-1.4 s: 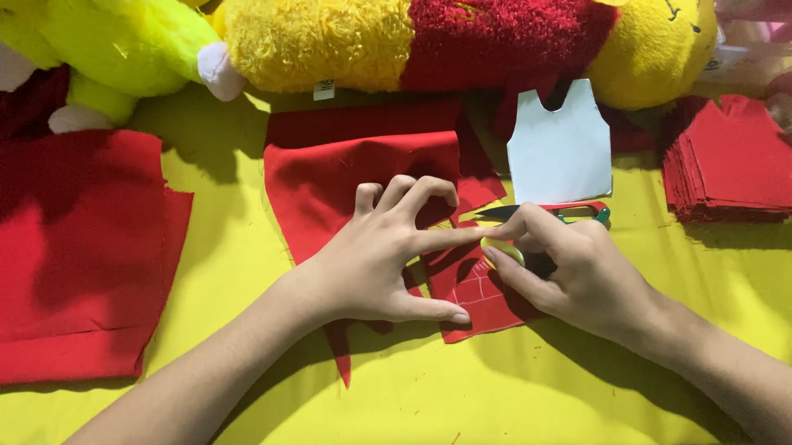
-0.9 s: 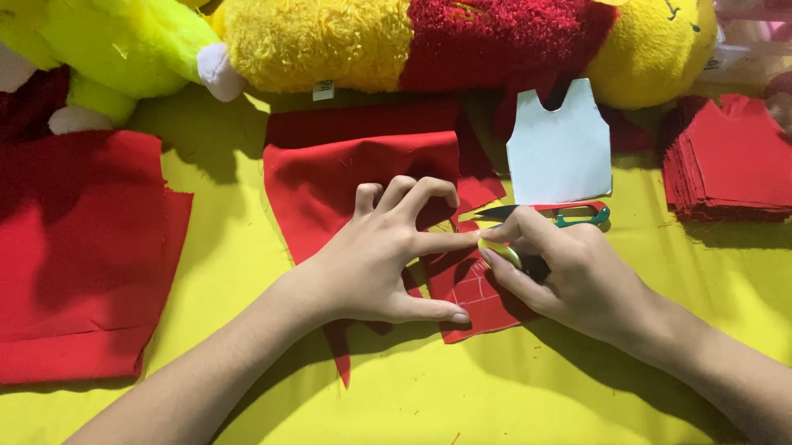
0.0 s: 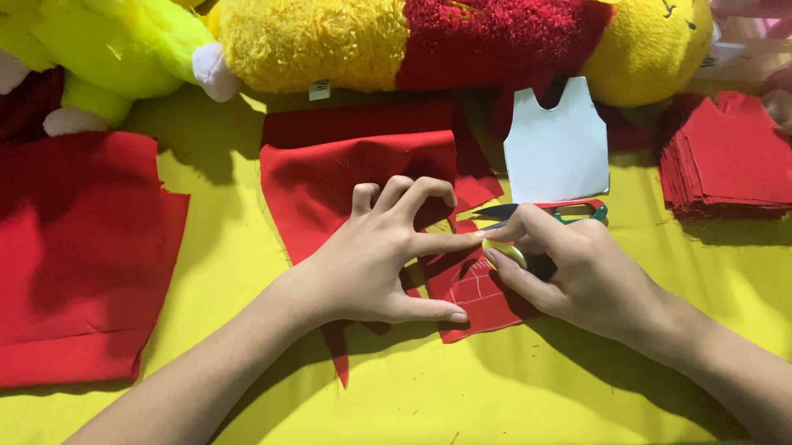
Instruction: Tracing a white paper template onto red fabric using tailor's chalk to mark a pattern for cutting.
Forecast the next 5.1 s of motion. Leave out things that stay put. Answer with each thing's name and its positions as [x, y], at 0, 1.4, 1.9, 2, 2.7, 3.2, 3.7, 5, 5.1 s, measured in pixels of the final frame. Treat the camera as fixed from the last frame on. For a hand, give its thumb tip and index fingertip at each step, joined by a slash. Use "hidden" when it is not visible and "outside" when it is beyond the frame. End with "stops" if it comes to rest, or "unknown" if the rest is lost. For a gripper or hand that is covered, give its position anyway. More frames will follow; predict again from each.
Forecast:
round yellow tailor's chalk: [502, 252] [504, 246] [507, 245] [506, 246] [512, 246] [505, 258] [503, 256] [518, 237] [541, 209]
left hand: [464, 326]/[483, 244] [464, 324]/[481, 245] [464, 325]/[483, 245] [464, 325]/[484, 245] [464, 327]/[486, 246] [465, 326]/[485, 245] [464, 325]/[487, 244] [478, 285]/[457, 240] [474, 307]/[447, 239]
right hand: [490, 260]/[499, 248] [490, 251]/[497, 237] [492, 254]/[500, 243] [491, 254]/[500, 243] [497, 248]/[505, 241] [492, 265]/[496, 253] [490, 263]/[497, 253] [503, 232]/[511, 225] [536, 210]/[533, 185]

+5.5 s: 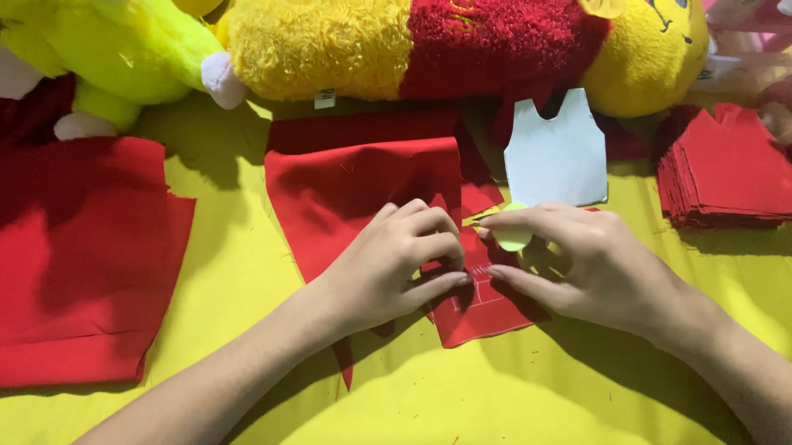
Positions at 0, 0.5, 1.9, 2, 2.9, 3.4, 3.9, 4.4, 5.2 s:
round yellow tailor's chalk: [512, 229] [522, 242] [570, 153] [578, 147] [560, 158] [570, 153] [523, 214] [529, 202] [504, 260]
small chalk-marked red fabric piece: [480, 292] [483, 291] [499, 196] [499, 195] [496, 200] [493, 202] [498, 298] [499, 302] [488, 301]
left hand: [469, 282]/[452, 269] [477, 296]/[471, 273] [436, 215]/[481, 214] [442, 210]/[489, 201] [484, 210]/[508, 159] [482, 217]/[493, 186] [472, 218]/[473, 199] [477, 305]/[483, 274] [465, 305]/[481, 264]
right hand: [492, 277]/[482, 230] [496, 272]/[492, 255] [527, 201]/[547, 136] [533, 196]/[554, 128] [521, 204]/[537, 137] [537, 188]/[546, 131] [514, 272]/[489, 213] [518, 267]/[497, 198] [512, 273]/[498, 262]

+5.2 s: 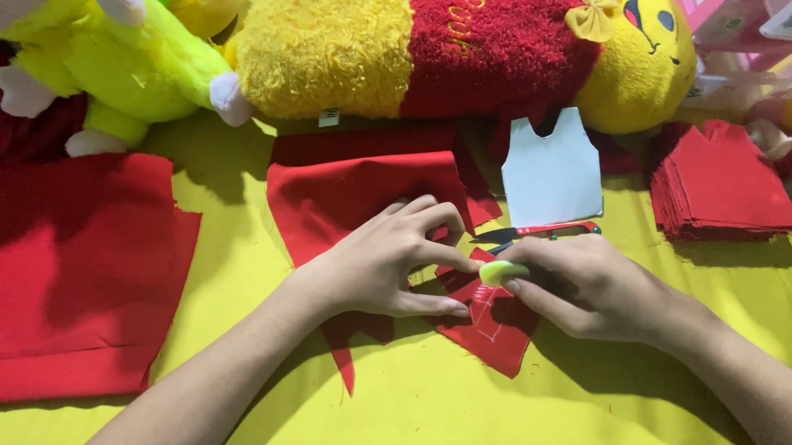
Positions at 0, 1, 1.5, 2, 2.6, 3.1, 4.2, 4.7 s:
round yellow tailor's chalk: [502, 272] [492, 276] [492, 278] [503, 266] [493, 279] [498, 273] [494, 279] [490, 285]
right hand: [510, 285]/[497, 274] [503, 286]/[482, 265] [502, 291]/[486, 267] [512, 276]/[500, 252] [500, 293]/[487, 268] [506, 287]/[489, 263] [501, 293]/[489, 270] [496, 297]/[485, 277]

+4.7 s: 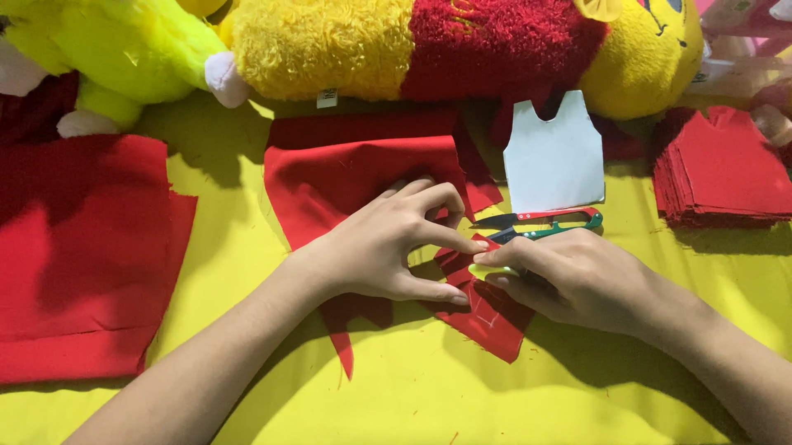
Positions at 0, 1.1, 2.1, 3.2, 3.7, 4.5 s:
round yellow tailor's chalk: [490, 271] [484, 273] [524, 202] [546, 175] [546, 170] [552, 162]
small chalk-marked red fabric piece: [485, 304] [484, 305] [489, 294] [484, 207] stops
left hand: [465, 307]/[481, 258] [466, 307]/[477, 260] [450, 332]/[479, 241] [458, 203]/[438, 156] [460, 209]/[467, 188] [458, 207]/[465, 159]
right hand: [497, 283]/[485, 263] [491, 289]/[478, 266] [521, 239]/[505, 216] [509, 223]/[526, 164] [514, 217]/[528, 159] [516, 210]/[532, 154]

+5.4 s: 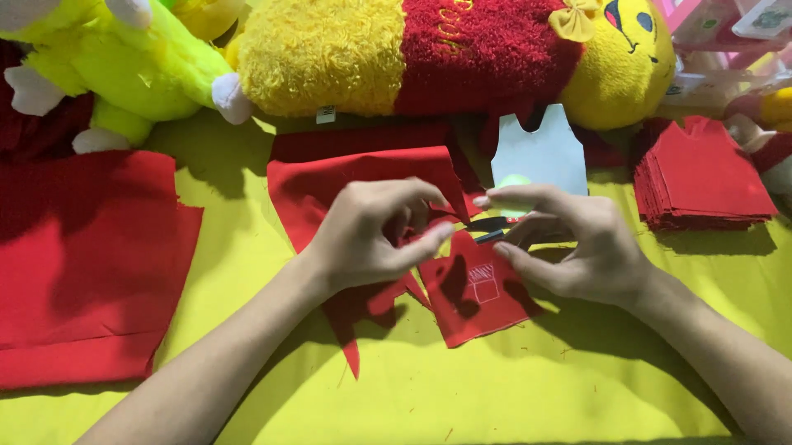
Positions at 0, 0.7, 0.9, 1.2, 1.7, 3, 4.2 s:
round yellow tailor's chalk: [515, 194] [509, 235] [502, 268] [500, 269] [504, 241] [492, 280] [476, 289]
small chalk-marked red fabric piece: [479, 287] [476, 291] [474, 291] [470, 294] [473, 297] [467, 299] [463, 304]
left hand: [453, 228]/[444, 211] [457, 325]/[486, 256] [455, 326]/[484, 256] [449, 326]/[479, 264] [455, 336]/[480, 259] [460, 334]/[494, 265] [462, 334]/[487, 268]
right hand: [496, 254]/[491, 199] [514, 254]/[510, 198] [505, 277]/[491, 270] [501, 272]/[492, 275] [506, 246]/[487, 221] [492, 292]/[476, 270] [479, 298]/[469, 288]

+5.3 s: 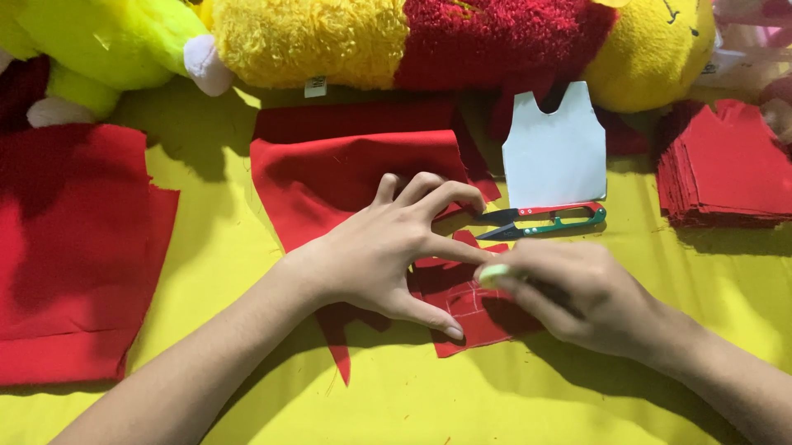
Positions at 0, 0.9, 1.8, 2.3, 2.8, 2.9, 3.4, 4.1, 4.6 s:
round yellow tailor's chalk: [494, 274] [519, 287] [503, 251] [492, 256] [488, 257] [488, 257] [505, 250] [523, 231] [515, 209]
small chalk-marked red fabric piece: [465, 300] [462, 295] [473, 291] [478, 292] [479, 291] [479, 291] [478, 287] [470, 281] [483, 309]
left hand: [460, 342]/[493, 267] [464, 337]/[491, 271] [466, 315]/[487, 262] [478, 323]/[470, 259] [476, 327]/[474, 257] [476, 326]/[472, 258] [477, 326]/[478, 257] [480, 305]/[480, 234] [466, 311]/[459, 270]
right hand: [504, 285]/[484, 274] [515, 309]/[481, 298] [503, 263]/[501, 231] [494, 270]/[481, 242] [488, 271]/[480, 248] [486, 271]/[479, 248] [509, 260]/[497, 234] [498, 285]/[500, 241] [499, 276]/[496, 209]

